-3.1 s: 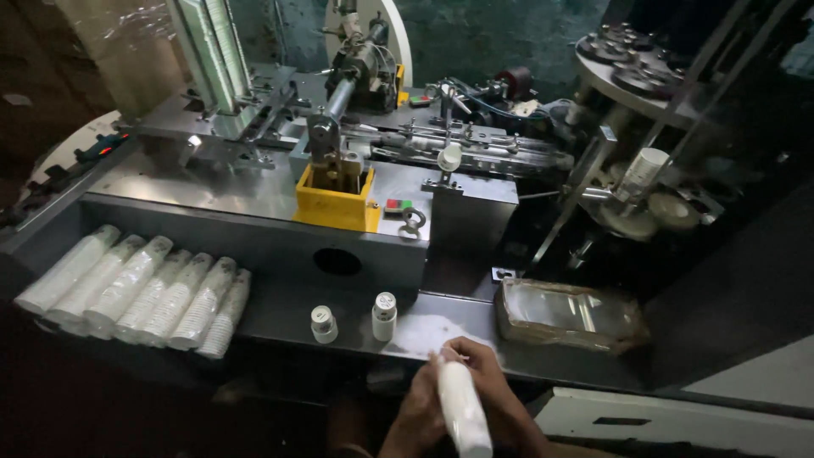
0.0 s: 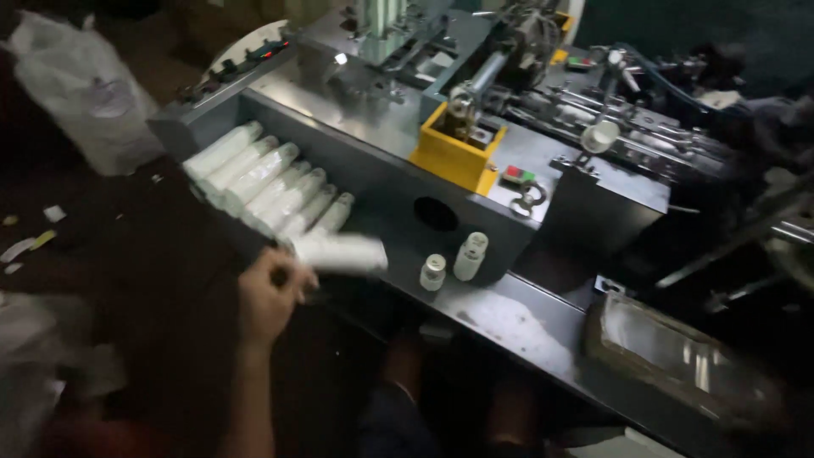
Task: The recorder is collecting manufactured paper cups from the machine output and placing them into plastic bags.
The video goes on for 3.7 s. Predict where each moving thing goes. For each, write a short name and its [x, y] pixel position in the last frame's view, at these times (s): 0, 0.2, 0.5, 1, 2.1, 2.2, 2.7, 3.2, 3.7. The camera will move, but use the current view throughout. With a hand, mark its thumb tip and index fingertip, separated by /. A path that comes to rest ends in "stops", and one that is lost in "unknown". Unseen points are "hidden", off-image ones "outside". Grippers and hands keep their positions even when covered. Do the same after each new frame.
bagged sleeve of paper cups: [338, 253] [471, 444] outside [480, 444] [500, 331] [499, 305] [496, 287] [498, 290] [501, 283]
left hand: [311, 266]/[306, 272] [461, 436]/[459, 413] outside/[514, 428] [456, 397]/[461, 410] [481, 366]/[466, 321] [475, 354]/[455, 304] [453, 302]/[445, 274] [474, 333]/[469, 318] [473, 333]/[470, 314]
right hand: [523, 451]/[532, 434] [503, 425]/[507, 376] outside/[496, 450] outside [473, 364]/[490, 332] [465, 346]/[474, 317] [476, 309]/[483, 294] [480, 311]/[486, 296] [477, 301]/[484, 286]

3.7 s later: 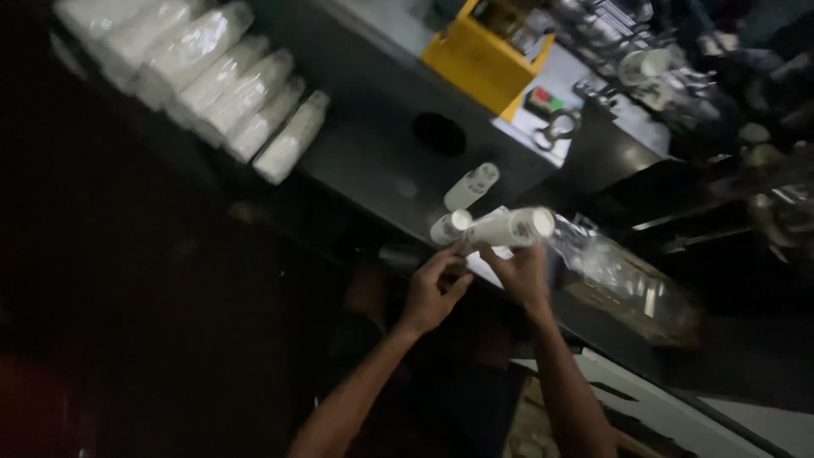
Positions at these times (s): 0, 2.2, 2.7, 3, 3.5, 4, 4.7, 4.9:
bagged sleeve of paper cups: [198, 45] [336, 155] [396, 328] [424, 410] [511, 356] [518, 315] [520, 255] [516, 258]
left hand: [472, 281]/[467, 259] [318, 174]/[310, 172] [471, 391]/[474, 361] [458, 384]/[456, 389] [490, 361]/[501, 356] [506, 350]/[503, 315] [492, 317]/[486, 308] [492, 321]/[485, 311]
right hand: [481, 246]/[490, 230] [503, 367]/[505, 344] unknown

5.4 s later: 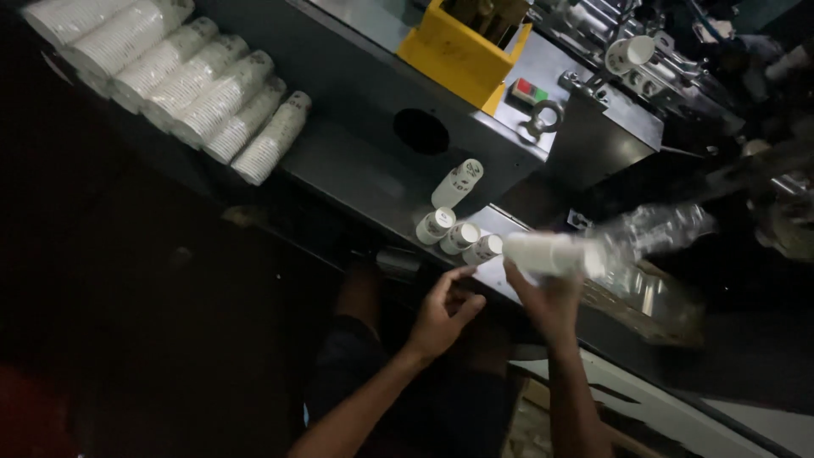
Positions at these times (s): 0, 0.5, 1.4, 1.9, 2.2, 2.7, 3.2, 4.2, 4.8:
bagged sleeve of paper cups: [553, 254] [509, 350] hidden hidden hidden hidden hidden hidden hidden
bagged sleeve of paper cups: [165, 61] [165, 61] [165, 61] [165, 61] [228, 68] [499, 441] [489, 453] [564, 319] [548, 261]
left hand: [481, 300]/[474, 272] [495, 325]/[489, 324] [516, 390]/[508, 380] [235, 138]/[200, 133] [209, 84]/[199, 97] [498, 441]/[508, 415] [506, 417]/[507, 395] [520, 348]/[511, 299] [516, 332]/[512, 314]
right hand: [504, 269]/[519, 246] [522, 347]/[520, 327] [487, 404]/[484, 375] unknown

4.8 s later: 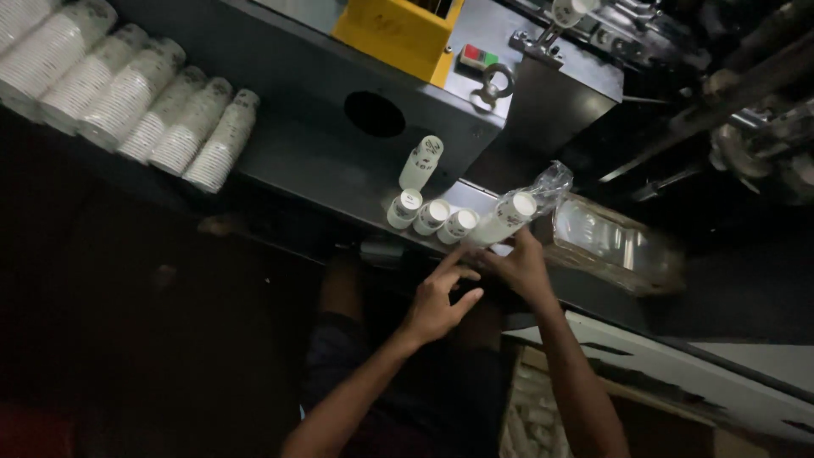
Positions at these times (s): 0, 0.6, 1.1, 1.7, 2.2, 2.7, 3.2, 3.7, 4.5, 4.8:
bagged sleeve of paper cups: [504, 219] [518, 224] [500, 335] [468, 362] hidden hidden hidden hidden hidden hidden
bagged sleeve of paper cups: [223, 140] [223, 140] [223, 140] [223, 140] [223, 140] [260, 216] [464, 405] [482, 394] [557, 287] [544, 227]
left hand: [479, 295]/[475, 277] [482, 293]/[474, 262] [483, 316]/[484, 310] [472, 307]/[464, 304] [262, 218]/[240, 212] [235, 243]/[229, 240] [500, 402]/[508, 357] [466, 362]/[470, 341] [515, 321]/[507, 274] [511, 308]/[507, 284]
right hand: [478, 250]/[492, 223] [482, 253]/[496, 229] [497, 325]/[499, 303] [455, 355]/[460, 327] unknown

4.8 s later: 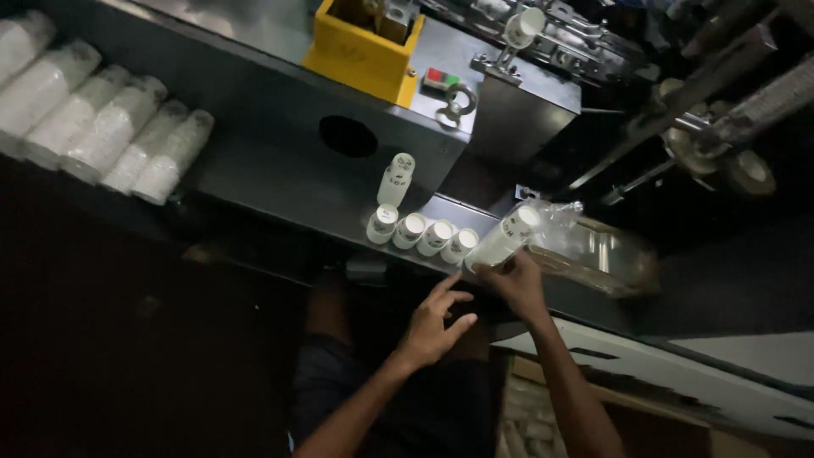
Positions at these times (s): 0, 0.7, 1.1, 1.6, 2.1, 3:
bagged sleeve of paper cups: [504, 238] [503, 247] [507, 323] [477, 379] [481, 387] [508, 396]
left hand: [473, 319]/[470, 295] [475, 315]/[469, 301] [470, 317]/[473, 299] [470, 330]/[484, 344] [474, 342]/[484, 357] [515, 403]/[521, 376]
right hand: [479, 270]/[486, 253] [475, 274]/[484, 254] [485, 325]/[502, 290] [500, 342]/[499, 331] [498, 352]/[505, 350] [501, 408]/[504, 372]

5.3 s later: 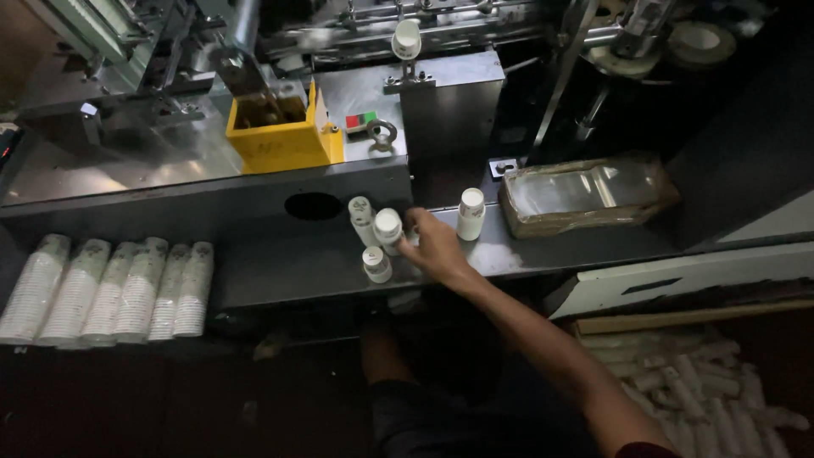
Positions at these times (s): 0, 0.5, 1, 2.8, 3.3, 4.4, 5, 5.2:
bagged sleeve of paper cups: [193, 289] [193, 289] [193, 289] [470, 415] [474, 349] [364, 276] stops
short stack of paper cups: [469, 224] [469, 224] [463, 225] [421, 239] stops
short stack of paper cups: [472, 205] [472, 205] [465, 208] [423, 217] stops
right hand: [397, 241]/[409, 215] [390, 248]/[399, 208] [461, 233]/[485, 196] unknown

